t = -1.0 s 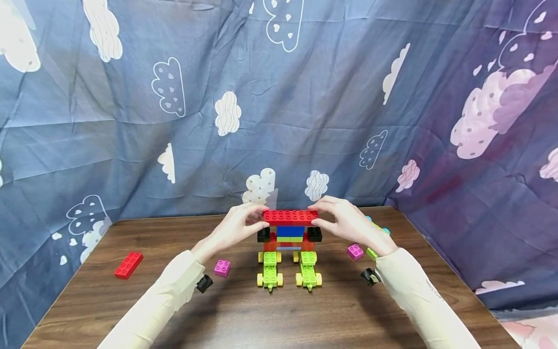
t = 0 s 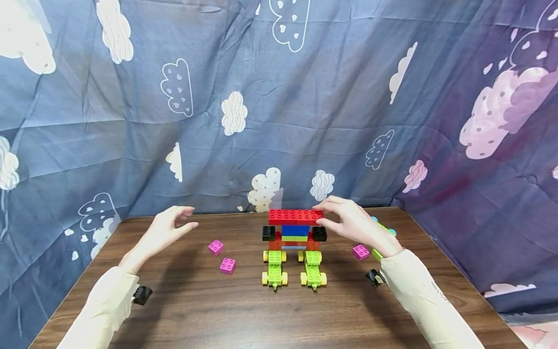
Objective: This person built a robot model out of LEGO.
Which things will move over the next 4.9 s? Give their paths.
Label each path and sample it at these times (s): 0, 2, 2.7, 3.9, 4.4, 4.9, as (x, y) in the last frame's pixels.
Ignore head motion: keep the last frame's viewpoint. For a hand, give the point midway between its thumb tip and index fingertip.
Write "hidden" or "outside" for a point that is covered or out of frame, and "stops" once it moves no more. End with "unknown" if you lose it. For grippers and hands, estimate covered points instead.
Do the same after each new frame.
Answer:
red 2x4 LEGO brick: hidden (149, 256) (163, 248) (202, 223) (217, 212) (233, 204)
left hand: (204, 217) (152, 260) (164, 250) (202, 227) (217, 216) (233, 207)

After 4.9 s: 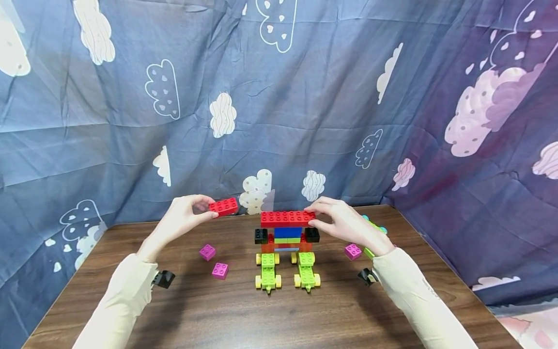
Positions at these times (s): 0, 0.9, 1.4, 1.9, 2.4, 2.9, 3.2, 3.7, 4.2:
red 2x4 LEGO brick: (223, 207) (260, 200) (278, 200) (284, 208) (286, 210) stops
left hand: (224, 210) (261, 202) (280, 202) (285, 209) stops
right hand: (316, 219) (315, 219) (315, 218) (316, 218) (316, 218) (313, 215) (307, 210) stops

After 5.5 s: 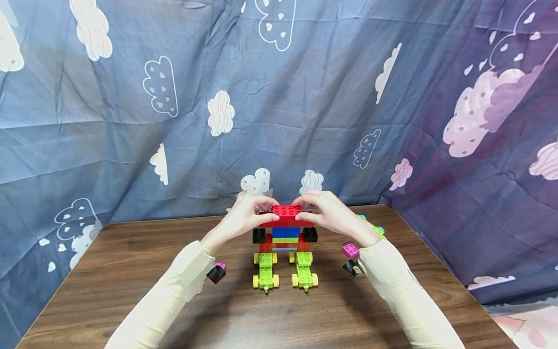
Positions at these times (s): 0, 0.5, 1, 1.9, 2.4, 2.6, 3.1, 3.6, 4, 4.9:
left hand: (288, 212) (287, 212) (287, 212) (288, 212) (287, 213) (287, 213) (286, 213) (277, 209) (258, 214) (217, 248)

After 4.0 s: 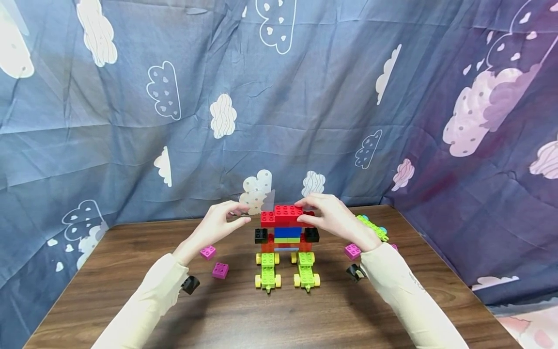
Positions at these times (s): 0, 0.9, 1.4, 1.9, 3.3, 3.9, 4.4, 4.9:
pink 2x2 LEGO brick: (208, 251) (208, 251) (208, 249) (211, 246) (241, 210) (253, 209) (258, 210) (259, 212)
left hand: (259, 215) (219, 249) (218, 251) (218, 247) (251, 211) (264, 210) (268, 212) (269, 213)

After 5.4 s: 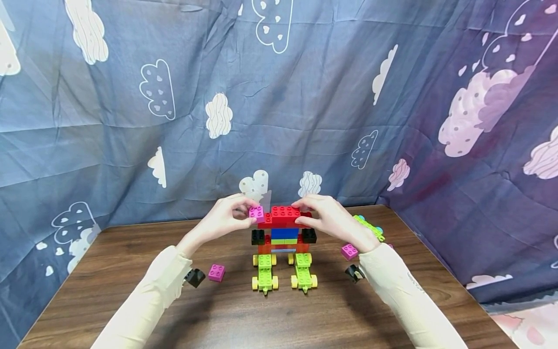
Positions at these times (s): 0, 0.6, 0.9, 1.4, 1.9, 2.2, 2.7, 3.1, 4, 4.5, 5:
left hand: (266, 214) (267, 215) (267, 215) (267, 215) (268, 216) (268, 216) (261, 215) (249, 229) (230, 271) (226, 271) (229, 266)

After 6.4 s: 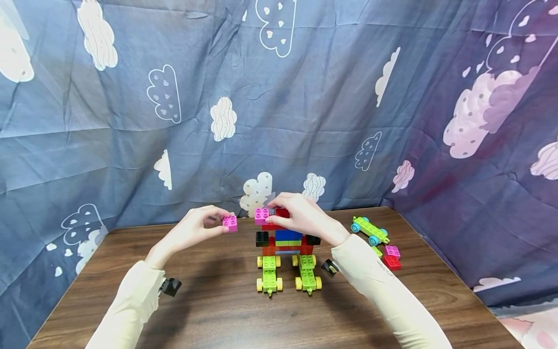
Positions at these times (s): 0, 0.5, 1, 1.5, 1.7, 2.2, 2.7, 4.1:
pink 2x2 LEGO brick: (230, 224) (237, 212) (247, 204) (252, 208) stops
left hand: (239, 222) (246, 212) (255, 206) (260, 209) stops

